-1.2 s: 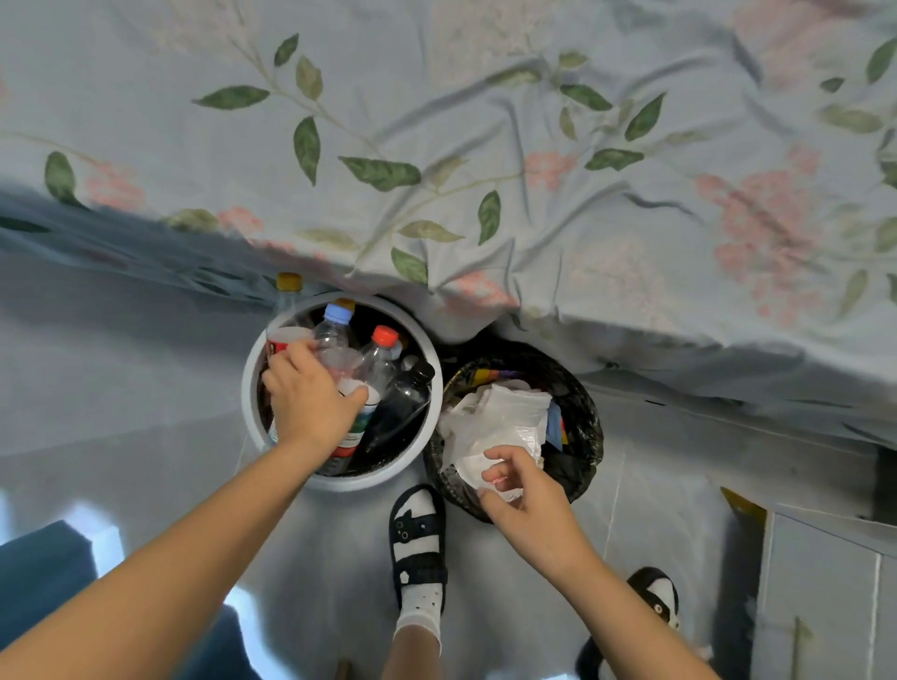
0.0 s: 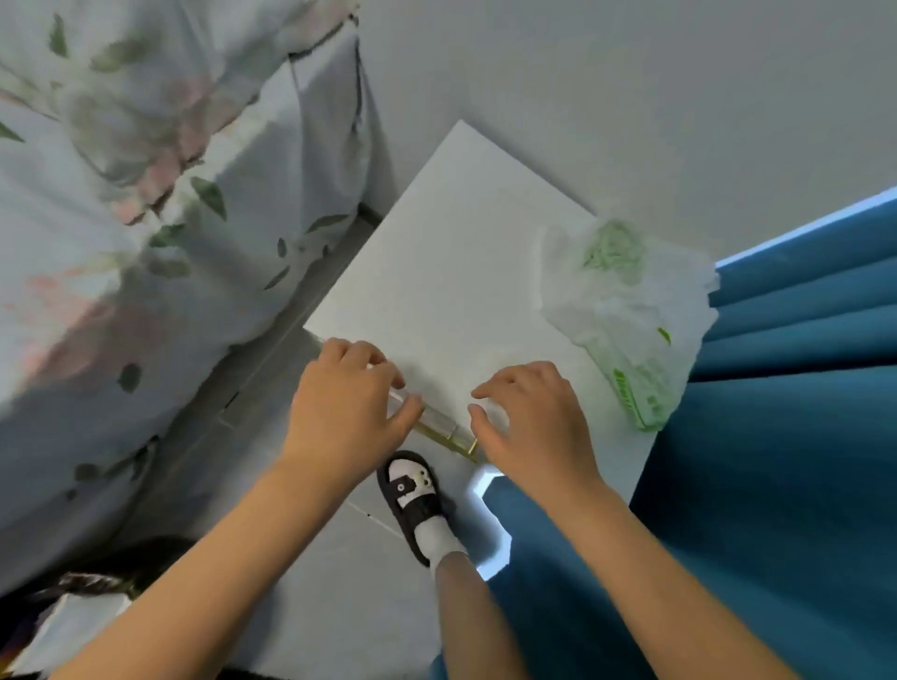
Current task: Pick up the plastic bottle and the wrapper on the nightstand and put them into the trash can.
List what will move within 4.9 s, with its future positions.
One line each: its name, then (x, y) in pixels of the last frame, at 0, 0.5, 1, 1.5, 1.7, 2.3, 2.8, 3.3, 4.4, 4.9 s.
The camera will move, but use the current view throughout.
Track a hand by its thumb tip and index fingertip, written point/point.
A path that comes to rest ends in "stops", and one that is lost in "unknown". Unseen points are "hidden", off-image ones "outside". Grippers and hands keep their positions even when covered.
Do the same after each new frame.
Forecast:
white cardboard insert with two round holes: (448, 407) (518, 407) (483, 394) (205, 461) (89, 559) outside (93, 668) stops
white plastic bag with green print: (628, 311) (628, 311) (628, 311) (628, 311) (628, 311) (628, 311) (628, 311) (628, 311) (565, 326) (464, 427)
left hand: (413, 403)/(389, 401) (517, 426)/(534, 348) (480, 363)/(460, 335) (128, 464)/(121, 460) outside outside outside (125, 523)/(134, 523) (488, 334)/(470, 307) (392, 447)/(404, 337)
right hand: (477, 408)/(477, 401) (520, 452)/(565, 381) (493, 445)/(522, 358) (229, 449)/(221, 433) (87, 550)/(68, 539) outside/(26, 672) (84, 640)/(119, 622) (237, 420)/(258, 416) (564, 320)/(575, 331) (419, 400)/(392, 362)

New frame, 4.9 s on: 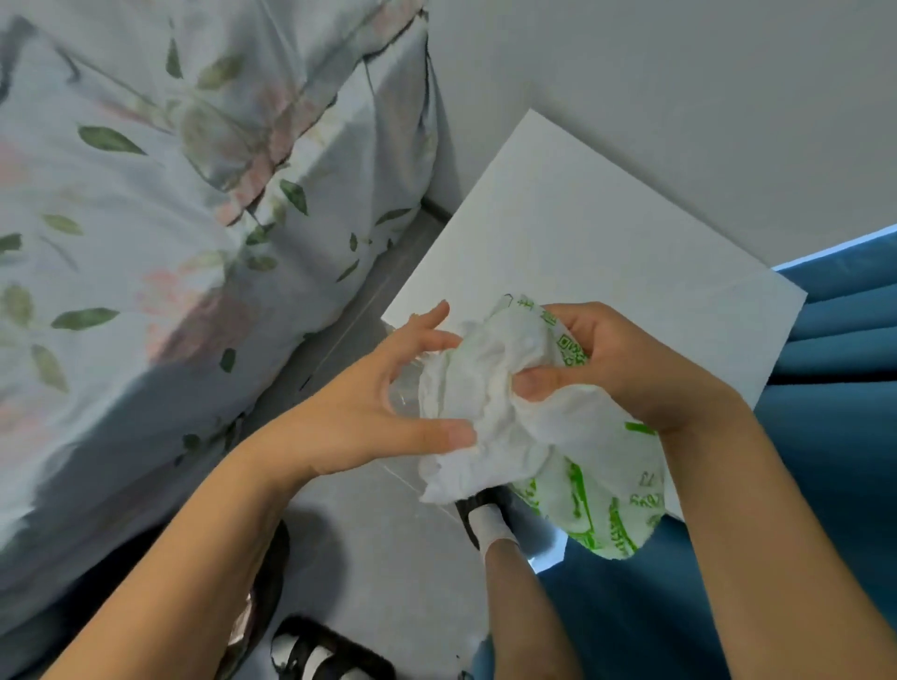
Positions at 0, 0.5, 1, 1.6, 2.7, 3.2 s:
white plastic bag with green print: (540, 421) (255, 468) (101, 586) outside (245, 556) (209, 567)
left hand: (483, 438)/(486, 333) (238, 509)/(249, 453) (60, 609)/(51, 593) outside outside outside
right hand: (510, 395)/(480, 358) (197, 396)/(202, 385) (42, 620)/outside outside (216, 636)/(215, 611) (187, 651)/(183, 633)

